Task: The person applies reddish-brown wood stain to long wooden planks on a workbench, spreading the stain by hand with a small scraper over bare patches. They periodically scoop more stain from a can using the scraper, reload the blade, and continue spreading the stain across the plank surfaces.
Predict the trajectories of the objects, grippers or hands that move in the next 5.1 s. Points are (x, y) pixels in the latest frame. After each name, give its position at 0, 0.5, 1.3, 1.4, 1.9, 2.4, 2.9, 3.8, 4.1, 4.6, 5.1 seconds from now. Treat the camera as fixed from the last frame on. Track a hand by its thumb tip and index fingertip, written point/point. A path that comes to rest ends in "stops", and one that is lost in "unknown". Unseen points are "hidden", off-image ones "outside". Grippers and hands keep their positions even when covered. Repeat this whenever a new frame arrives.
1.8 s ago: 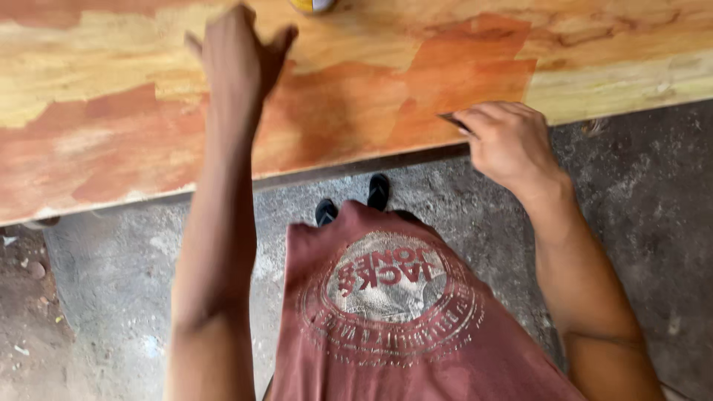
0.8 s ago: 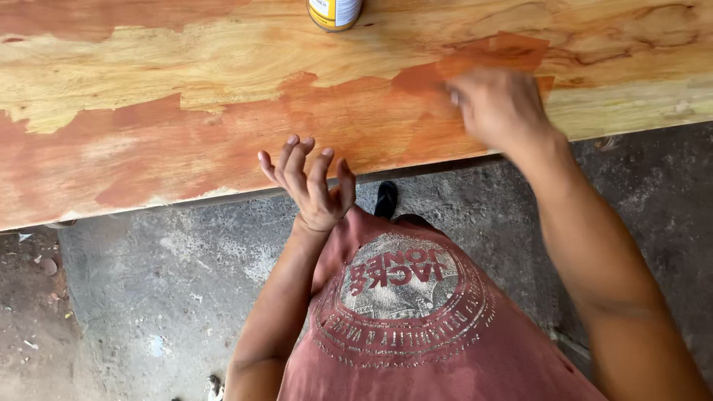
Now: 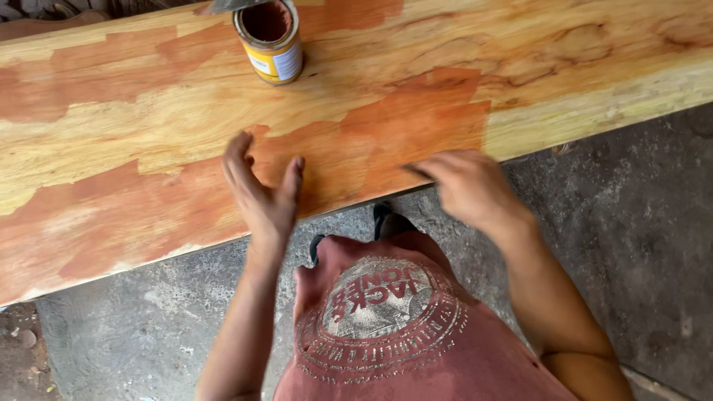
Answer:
flat metal scraper: (418, 172) (552, 67) (405, 33) (408, 41) (419, 22) (431, 3) (441, 23) outside outside outside (488, 18)
yellow can of wood stain: (271, 45) (283, 35) (320, 27) stops
long metal knife: (232, 4) outside (278, 12) stops
left hand: (296, 161)/(248, 137) (280, 67)/(237, 57) (335, 92)/(249, 65) (336, 92)/(251, 64) (338, 87)/(253, 60) (339, 87)/(256, 60) (334, 91)/(250, 65) (330, 92)/(248, 65) (326, 90)/(243, 63) stops
right hand: (440, 170)/(419, 157) (558, 70)/(551, 52) (421, 20)/(407, 5) (424, 29)/(414, 27) (420, 13)/(415, 18) (453, 0)/outside (466, 16)/(448, 13) outside outside outside (518, 10)/(501, 6)

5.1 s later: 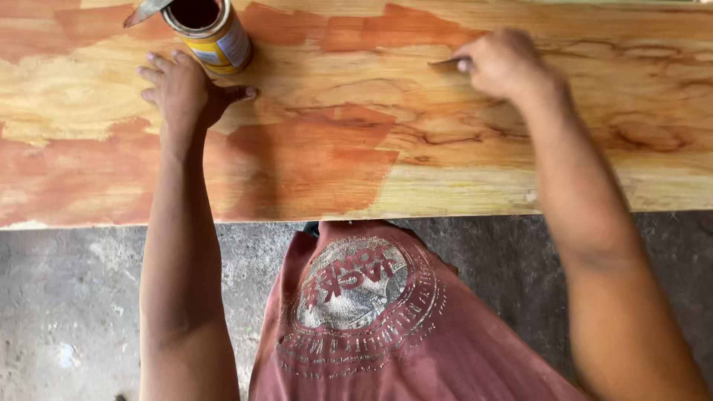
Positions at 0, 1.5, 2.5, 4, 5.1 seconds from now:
flat metal scraper: (448, 62) (512, 242) (482, 209) (269, 122) (299, 43)
yellow can of wood stain: (208, 35) (278, 31) (349, 61) stops
long metal knife: (149, 10) (251, 1) (388, 10) (382, 12) outside
left hand: (253, 99)/(170, 51) (308, 53)/(272, 17) (474, 218)/(486, 203) (262, 138)/(267, 133) (294, 62)/(300, 64)
right hand: (478, 62)/(463, 53) (517, 257)/(520, 249) (486, 205)/(491, 201) outside outside

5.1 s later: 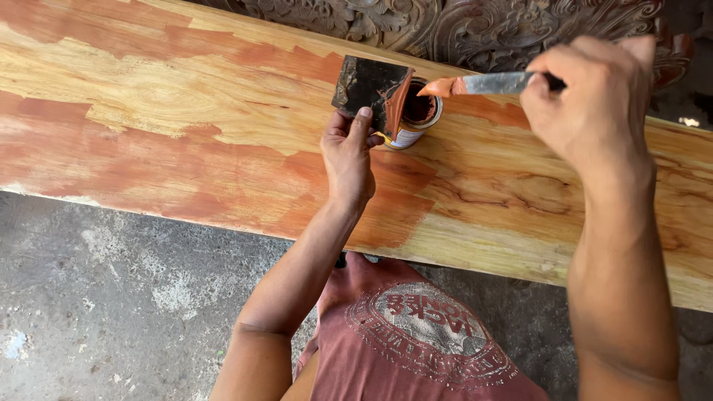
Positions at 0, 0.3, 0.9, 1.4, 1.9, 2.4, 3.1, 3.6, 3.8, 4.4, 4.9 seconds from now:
flat metal scraper: (372, 94) (393, 96) (339, 106) (437, 207) (611, 194) (525, 150) (561, 122) (528, 145) (581, 118) (583, 172) (641, 131)
long metal knife: (490, 84) (454, 121) (427, 95) (437, 100) stops
left hand: (364, 108)/(367, 111) (377, 109)/(382, 109) (322, 128)/(323, 124) (414, 207)/(417, 206) (505, 166)/(501, 159) (488, 154)/(478, 143) (492, 159)/(485, 145) (492, 158)/(486, 144) (492, 159)/(486, 145) (489, 160)/(483, 145) (484, 160)/(479, 146)
right hand: (532, 86)/(526, 91) (503, 135)/(497, 124) (457, 119)/(445, 104) (469, 209)/(488, 159) (600, 193)/(592, 188) (551, 144)/(535, 132) (566, 133)/(549, 129) (554, 150)/(539, 140) (582, 133)/(573, 130) (602, 178)/(587, 173) (637, 152)/(629, 144)

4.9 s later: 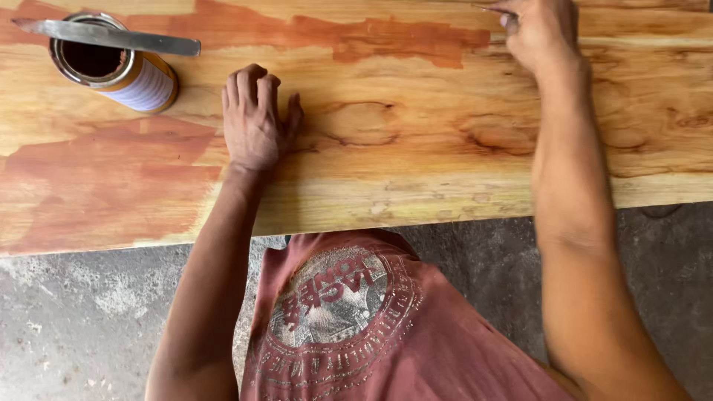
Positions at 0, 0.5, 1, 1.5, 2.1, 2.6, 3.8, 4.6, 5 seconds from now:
flat metal scraper: (498, 12) (484, 15) (470, 17) (499, 61) (522, 49) (536, 140) (550, 23) (604, 24) (634, 20)
left hand: (294, 97)/(276, 82) (293, 98)/(273, 80) (289, 95)/(269, 80) (273, 98)/(259, 86) (263, 97)/(249, 86) (278, 97)/(263, 83) (364, 87)/(346, 61) (349, 89)/(339, 62) (335, 90)/(326, 64)
right hand: (499, 40)/(490, 32) (490, 35)/(485, 28) (470, 22)/(469, 21) (527, 56)/(511, 50) (529, 59)/(520, 58) (545, 145)/(545, 131) (565, 43)/(553, 38) (608, 53)/(599, 43) (627, 53)/(618, 41)

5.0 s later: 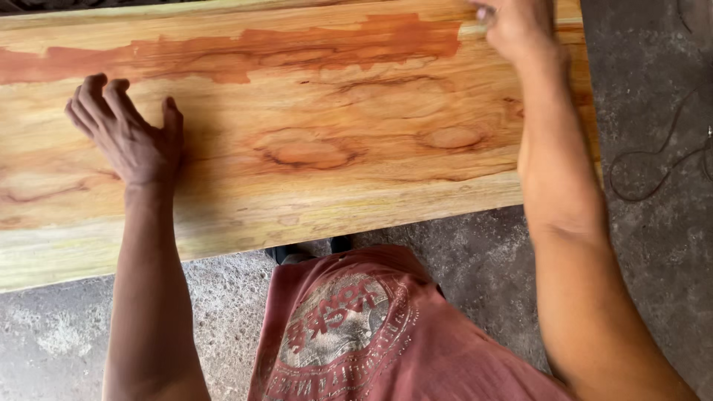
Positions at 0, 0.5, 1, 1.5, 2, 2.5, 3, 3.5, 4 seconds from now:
flat metal scraper: (475, 7) (440, 22) (467, 97) (505, 61) (546, 7) (552, 13) (566, 28) (530, 52) (487, 189)
left hand: (158, 116)/(124, 92) (155, 117)/(120, 90) (204, 96)/(169, 68) (322, 94)/(286, 53) (322, 94)/(288, 55) (320, 96)/(285, 57) (322, 97)/(287, 61) (316, 92)/(280, 58) (303, 88)/(269, 47)
right hand: (478, 42)/(466, 30) (464, 42)/(460, 40) (477, 74)/(466, 73) (520, 57)/(505, 53) (539, 31)/(529, 25) (560, 27)/(548, 17) (579, 24)/(567, 17) (541, 50)/(531, 43) (498, 187)/(479, 177)

